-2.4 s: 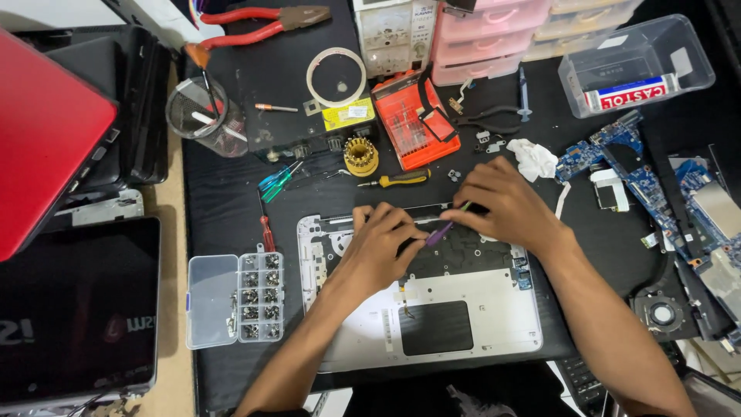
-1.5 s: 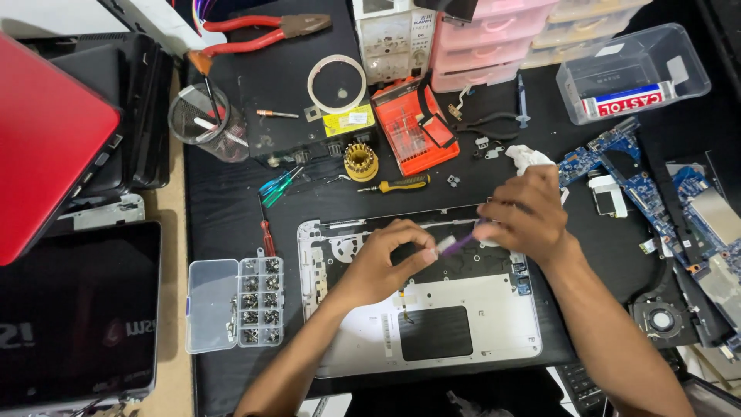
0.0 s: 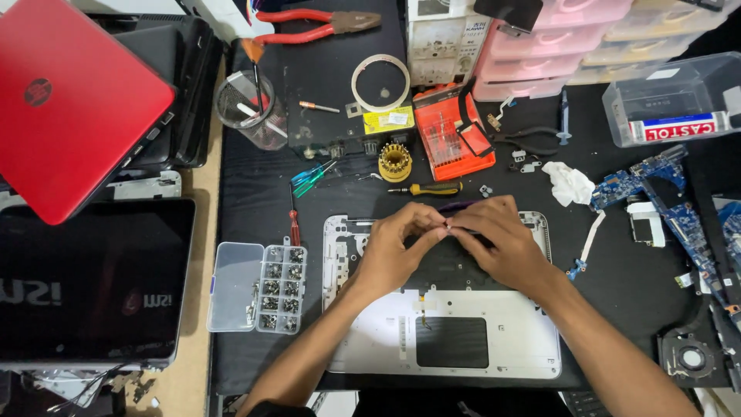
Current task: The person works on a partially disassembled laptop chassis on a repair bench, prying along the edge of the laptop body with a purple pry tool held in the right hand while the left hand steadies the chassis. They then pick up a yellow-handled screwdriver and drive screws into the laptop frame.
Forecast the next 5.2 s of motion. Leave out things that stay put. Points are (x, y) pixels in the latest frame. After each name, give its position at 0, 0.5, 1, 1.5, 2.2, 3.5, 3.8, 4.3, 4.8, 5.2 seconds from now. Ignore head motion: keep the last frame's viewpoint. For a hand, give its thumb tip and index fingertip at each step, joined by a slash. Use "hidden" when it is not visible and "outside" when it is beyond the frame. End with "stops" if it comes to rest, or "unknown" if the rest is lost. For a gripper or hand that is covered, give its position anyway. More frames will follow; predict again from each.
small metal bracket: (447, 226) (444, 232) (425, 243) (372, 234) (341, 217) hidden (301, 234) (300, 232) hidden hidden
left hand: (443, 232)/(442, 220) (446, 231)/(448, 220) (426, 240)/(430, 233) (393, 234)/(397, 226) (373, 230)/(369, 213) (309, 215)/(310, 217) (310, 234)/(313, 226) (318, 237)/(321, 225) stops
right hand: (449, 231)/(447, 222) (446, 237)/(444, 229) (437, 234)/(437, 234) (394, 230)/(394, 227) (360, 214)/(375, 212) (351, 230)/(344, 228) (336, 236)/(331, 234) (331, 233)/(329, 233) stops

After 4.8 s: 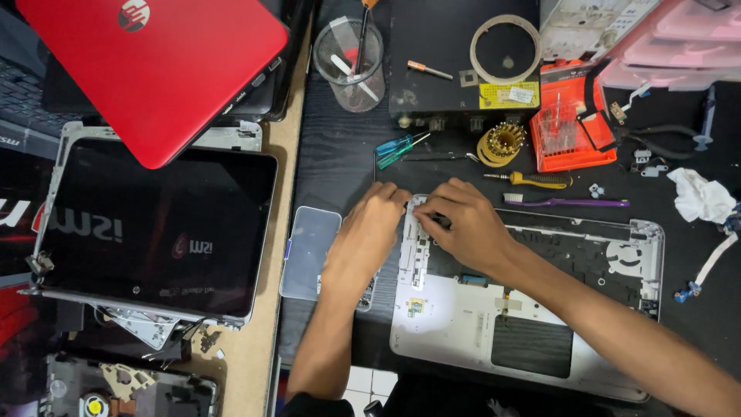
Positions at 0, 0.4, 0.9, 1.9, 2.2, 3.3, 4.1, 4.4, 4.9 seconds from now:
yellow and black screwdriver: (531, 180) (531, 180) (531, 180) (531, 180) (531, 180) (531, 180) (525, 192) (467, 213) (414, 209)
left hand: (400, 217)/(406, 203) (400, 214)/(407, 201) (400, 214)/(406, 200) (410, 212)/(401, 208) (410, 212)/(402, 210) (409, 213)/(404, 215) (378, 172)/(379, 178) (345, 171)/(347, 170) (339, 188)/(335, 184)
right hand: (418, 213)/(419, 216) (418, 212)/(419, 214) (419, 212)/(420, 215) (419, 209)/(418, 210) (432, 219)/(429, 218) (471, 214)/(463, 210) (527, 195)/(520, 185) (479, 220)/(467, 204) (409, 217)/(413, 190)

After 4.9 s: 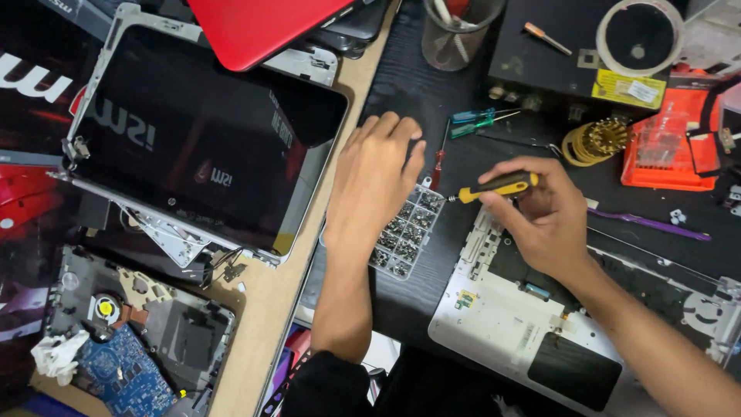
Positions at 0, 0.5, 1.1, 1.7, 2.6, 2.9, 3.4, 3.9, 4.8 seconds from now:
yellow and black screwdriver: (496, 186) (465, 189) (437, 191) (428, 197) (472, 171) (466, 180) (484, 177) (493, 178) (491, 191)
left hand: (419, 145)/(415, 139) (389, 179)/(395, 172) (386, 183)/(394, 183) (389, 183)/(394, 184) (411, 214)/(412, 195) (406, 213)/(411, 205) (414, 211)/(420, 195) (421, 204)/(423, 194) (423, 205)/(421, 198)
right hand: (487, 193)/(501, 165) (460, 199)/(488, 162) (428, 202)/(449, 169) (419, 202)/(426, 182) (469, 175)/(502, 142) (464, 184)/(496, 152) (485, 175)/(519, 147) (490, 178)/(526, 151) (485, 195)/(529, 171)

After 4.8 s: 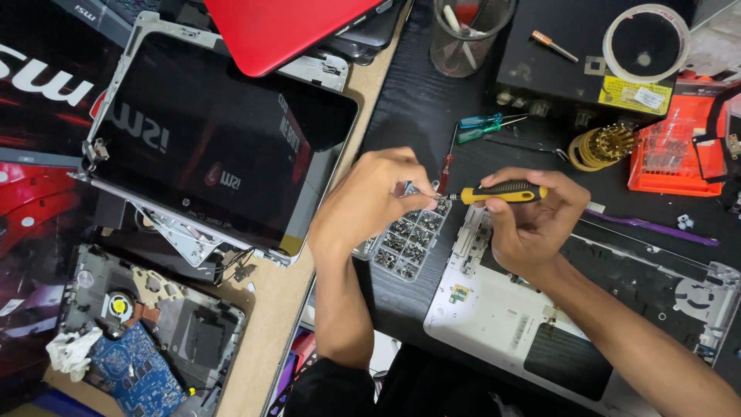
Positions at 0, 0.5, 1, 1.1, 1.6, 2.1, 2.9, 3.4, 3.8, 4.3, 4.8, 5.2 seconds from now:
yellow and black screwdriver: (500, 193) (510, 195) (574, 188) (575, 189) (532, 194) (526, 194) (501, 191) hidden hidden hidden hidden hidden
tiny screw: (439, 197) (449, 196) (509, 194) (517, 199) hidden hidden hidden hidden hidden hidden hidden hidden
left hand: (433, 207)/(431, 200) (445, 203)/(444, 200) (459, 195)/(463, 179) (478, 198)/(477, 184) (479, 198)/(479, 195) (476, 200)/(481, 194) (474, 203)/(479, 194) (460, 205)/(461, 204) (464, 209)/(468, 205) (466, 210)/(462, 193) (456, 205)/(459, 196) (460, 200)/(461, 191)
right hand: (495, 197)/(538, 174) (502, 195)/(539, 175) (568, 191)/(602, 173) (569, 193)/(600, 169) (525, 194)/(545, 166) (519, 198)/(537, 171) (498, 202)/(500, 186) (499, 202)/(490, 189) (491, 196)/(501, 180) (487, 195)/(482, 184) (499, 197)/(493, 189) (508, 203)/(486, 189)

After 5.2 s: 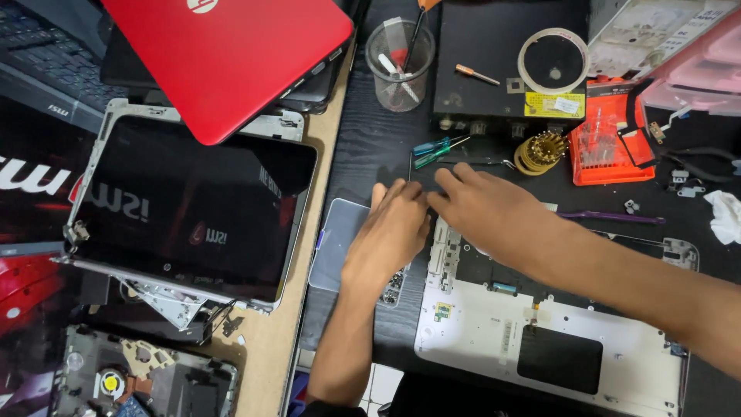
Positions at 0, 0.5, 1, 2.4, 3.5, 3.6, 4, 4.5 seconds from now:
yellow and black screwdriver: hidden hidden hidden hidden (494, 209) (513, 200) (542, 202) (537, 195)
left hand: (427, 219)/(427, 211) (425, 238)/(422, 219) (432, 237)/(429, 217) (430, 237)/(433, 209) (439, 222)/(446, 203) (454, 224)/(452, 198) (460, 218)/(460, 195) (459, 222)/(459, 202)
right hand: (470, 214)/(447, 205) (475, 212)/(447, 200) (469, 212)/(455, 208) (477, 222)/(456, 208) (500, 214)/(498, 201) (517, 207)/(509, 191) (533, 206)/(529, 195) (541, 206)/(532, 186)

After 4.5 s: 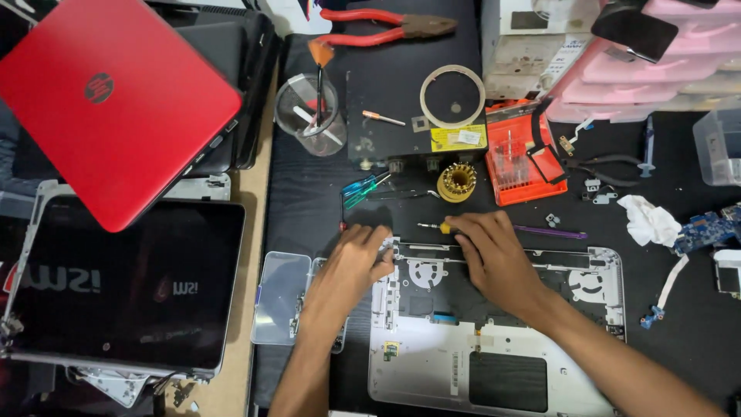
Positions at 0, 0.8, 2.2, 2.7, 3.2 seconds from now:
purple toothbrush: (537, 231) (520, 232) (423, 257) stops
left hand: (390, 261)/(386, 241) (367, 242)/(368, 236) (366, 252)/(383, 251) (359, 254)/(379, 252) (357, 256)/(381, 241)
right hand: (460, 238)/(447, 220) (543, 243)/(545, 227) (448, 258)/(445, 261) (452, 255)/(439, 251) (464, 242)/(442, 239)

